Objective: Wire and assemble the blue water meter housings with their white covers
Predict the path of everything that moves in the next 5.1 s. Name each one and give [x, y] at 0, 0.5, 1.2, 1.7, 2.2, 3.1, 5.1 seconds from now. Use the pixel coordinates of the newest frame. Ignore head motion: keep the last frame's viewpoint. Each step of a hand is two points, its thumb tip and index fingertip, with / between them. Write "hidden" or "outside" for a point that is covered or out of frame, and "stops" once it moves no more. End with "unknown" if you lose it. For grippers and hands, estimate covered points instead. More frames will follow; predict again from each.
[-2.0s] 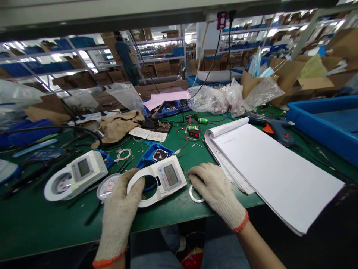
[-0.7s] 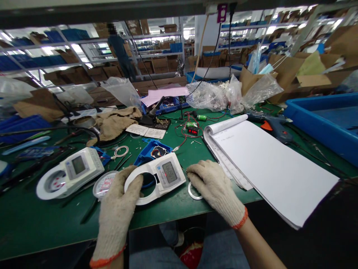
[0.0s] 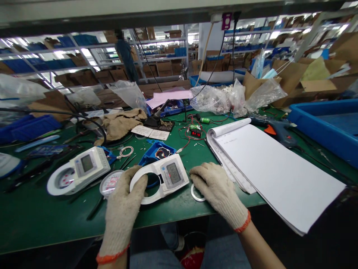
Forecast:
blue card strip with white back: [150, 132] [150, 132] [170, 127] [199, 119] [220, 186] [205, 178] [168, 228]
left hand: [144, 174]/[140, 168] [142, 175]/[140, 168] [140, 176]/[140, 167] [141, 176]/[140, 169] [142, 176]/[140, 170] [142, 176]/[140, 170] [149, 154]/[150, 149]
right hand: [192, 176]/[191, 175] [160, 145]/[159, 145] [136, 130]/[138, 125] [193, 115]/[189, 111] [217, 167]/[214, 172] [204, 163]/[203, 167] [168, 197]/[160, 186]

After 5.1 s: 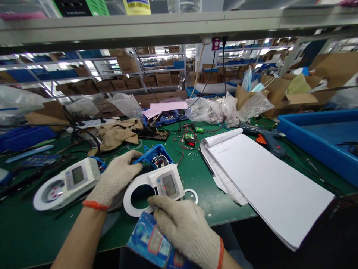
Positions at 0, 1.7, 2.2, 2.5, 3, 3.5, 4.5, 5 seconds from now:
blue meter housing: [154, 158] hidden hidden [151, 177] [147, 174] [146, 174] [151, 176] [150, 176]
blue card strip with white back: [157, 244] hidden hidden [182, 212] [213, 168] [198, 173] [210, 170] [207, 169]

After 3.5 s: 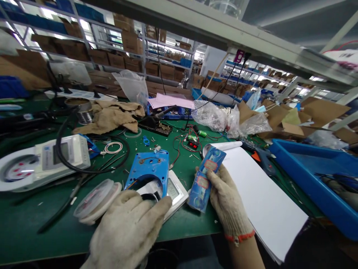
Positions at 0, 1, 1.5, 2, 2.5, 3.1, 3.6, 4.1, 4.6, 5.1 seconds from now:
blue card strip with white back: [206, 179] [216, 178] [214, 177] stops
right hand: [210, 169]/[211, 159] [217, 164]/[213, 165] [211, 169]/[213, 162] [212, 167]/[212, 164] [212, 168]/[212, 166] [212, 168]/[210, 166] stops

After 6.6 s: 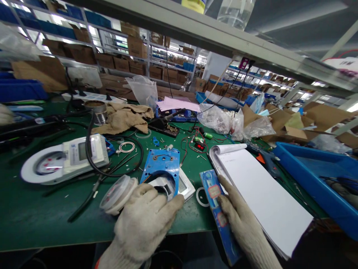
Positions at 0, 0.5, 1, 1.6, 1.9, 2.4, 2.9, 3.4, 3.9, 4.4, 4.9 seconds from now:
blue card strip with white back: [219, 213] [211, 216] [211, 217] [231, 207] [230, 193] [228, 196] stops
right hand: [219, 192]/[219, 176] [204, 192]/[204, 183] [207, 192]/[205, 183] [228, 184]/[222, 176] [228, 173]/[222, 169] [228, 174]/[220, 172] stops

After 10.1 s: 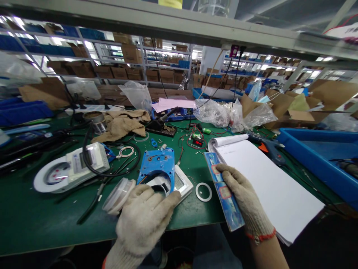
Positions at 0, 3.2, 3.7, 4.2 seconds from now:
white meter cover with LCD: [171, 185] hidden hidden [186, 188]
blue meter housing: [157, 166] hidden hidden [171, 156]
blue card strip with white back: [224, 191] hidden hidden [182, 146]

